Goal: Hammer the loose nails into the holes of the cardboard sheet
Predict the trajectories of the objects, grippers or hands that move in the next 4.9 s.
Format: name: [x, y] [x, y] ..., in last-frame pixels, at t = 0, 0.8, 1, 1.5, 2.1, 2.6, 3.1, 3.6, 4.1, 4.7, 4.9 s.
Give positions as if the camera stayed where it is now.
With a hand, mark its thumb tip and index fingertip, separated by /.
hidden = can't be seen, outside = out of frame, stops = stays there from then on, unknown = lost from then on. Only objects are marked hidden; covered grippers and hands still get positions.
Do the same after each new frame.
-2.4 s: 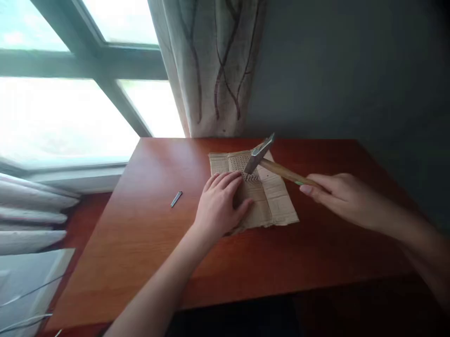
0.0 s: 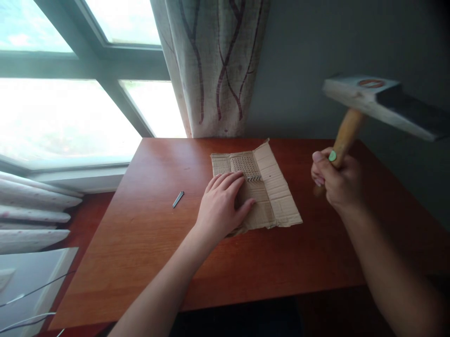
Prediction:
steel nail: [177, 198] [177, 198] [178, 198] [179, 196] [180, 194] [216, 170] [248, 176] stops
left hand: [252, 199]/[249, 179] [250, 196]/[249, 178] [212, 181]/[213, 170] [181, 194]/[177, 198] [180, 193]/[176, 199] [216, 176]/[212, 170] [246, 176]/[245, 174] stops

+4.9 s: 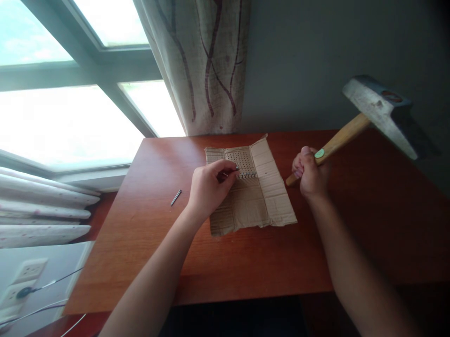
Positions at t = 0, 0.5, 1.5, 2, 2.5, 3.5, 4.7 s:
hammer with wooden handle: [353, 127] [353, 128] [352, 127] [350, 128] [307, 125] [269, 160] [270, 165]
left hand: [236, 173]/[236, 172] [236, 173]/[237, 173] [237, 173]/[238, 173] [237, 174]/[238, 175] [237, 175]/[239, 175] [237, 177]/[240, 177] [244, 198]/[240, 177]
right hand: [306, 147]/[305, 170] [306, 147]/[305, 170] [304, 146]/[305, 169] [303, 147]/[305, 169] [309, 155]/[312, 172] [289, 178]/[318, 189] [289, 183]/[317, 194]

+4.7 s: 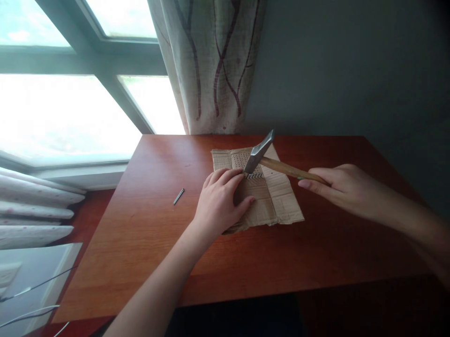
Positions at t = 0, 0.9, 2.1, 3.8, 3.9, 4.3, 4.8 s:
hammer with wooden handle: [278, 166] [275, 167] [276, 165] hidden [309, 120] [354, 121] [353, 128]
left hand: [251, 197]/[246, 176] [251, 196]/[247, 177] [251, 196]/[249, 180] [249, 192]/[250, 179] [240, 184]/[243, 174] [182, 183]/[181, 179] [181, 192]/[178, 192]
right hand: [299, 183]/[323, 194] [293, 182]/[315, 194] [292, 181]/[312, 193] unknown

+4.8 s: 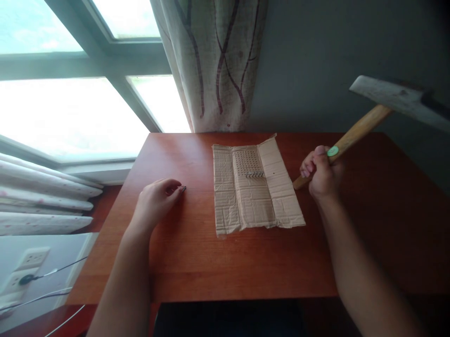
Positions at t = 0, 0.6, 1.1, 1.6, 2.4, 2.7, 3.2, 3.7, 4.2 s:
steel nail: [182, 191] [184, 189] [186, 189] [186, 189] [181, 177] [200, 170] [242, 171] stops
left hand: [183, 189]/[180, 189] [183, 191]/[182, 193] [185, 190]/[182, 194] [187, 190]/[184, 195] [184, 182]/[181, 183] [205, 177]/[200, 172] [241, 170]/[242, 169] stops

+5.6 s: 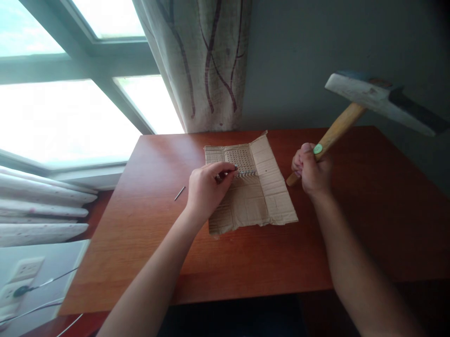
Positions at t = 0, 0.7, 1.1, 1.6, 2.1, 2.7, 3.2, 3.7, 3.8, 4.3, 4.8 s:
hammer with wooden handle: [346, 120] [272, 155] [269, 155] [269, 154] [270, 156] [271, 159] [268, 161] [268, 162] [265, 164] stops
left hand: [234, 172]/[235, 172] [233, 173]/[236, 172] [233, 172]/[236, 171] [234, 173]/[236, 172] [235, 177]/[235, 172] [238, 191]/[234, 173] stops
right hand: [307, 144]/[306, 166] [294, 176]/[325, 183] [289, 177]/[325, 185] [285, 177]/[317, 187] [289, 177]/[320, 188] [288, 179]/[318, 190] [284, 180]/[309, 191] [282, 181]/[306, 192] [282, 181]/[305, 192] [279, 183]/[305, 194] [280, 185]/[303, 194]

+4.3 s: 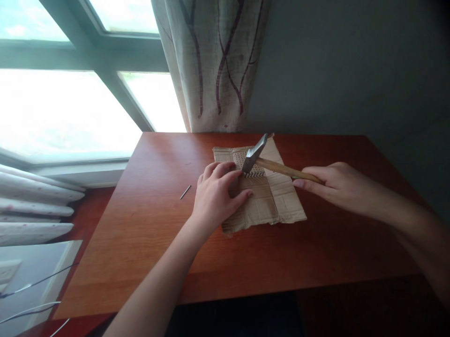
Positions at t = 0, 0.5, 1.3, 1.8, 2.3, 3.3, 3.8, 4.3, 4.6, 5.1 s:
hammer with wooden handle: [274, 167] [276, 166] [285, 159] [286, 167] [283, 169] [334, 128] [360, 125] [362, 129] stops
steel nail: [186, 192] [186, 192] [186, 192] [186, 192] [186, 192] [186, 192] [186, 192] [186, 192] [190, 189] [198, 166]
left hand: [248, 191]/[244, 174] [248, 190]/[244, 175] [248, 190]/[243, 173] [248, 190]/[243, 173] [248, 190]/[243, 173] [244, 183]/[240, 168] [198, 162]/[196, 154] [188, 187]/[181, 194] [187, 192]/[185, 194] [198, 170]/[195, 167]
right hand: [291, 183]/[313, 194] [292, 184]/[310, 194] [299, 179]/[318, 191] [304, 186]/[319, 195] [301, 186]/[318, 197] [311, 154]/[322, 169] [319, 141]/[316, 164] [318, 143]/[314, 166] [320, 143]/[315, 165] [316, 145]/[314, 167]

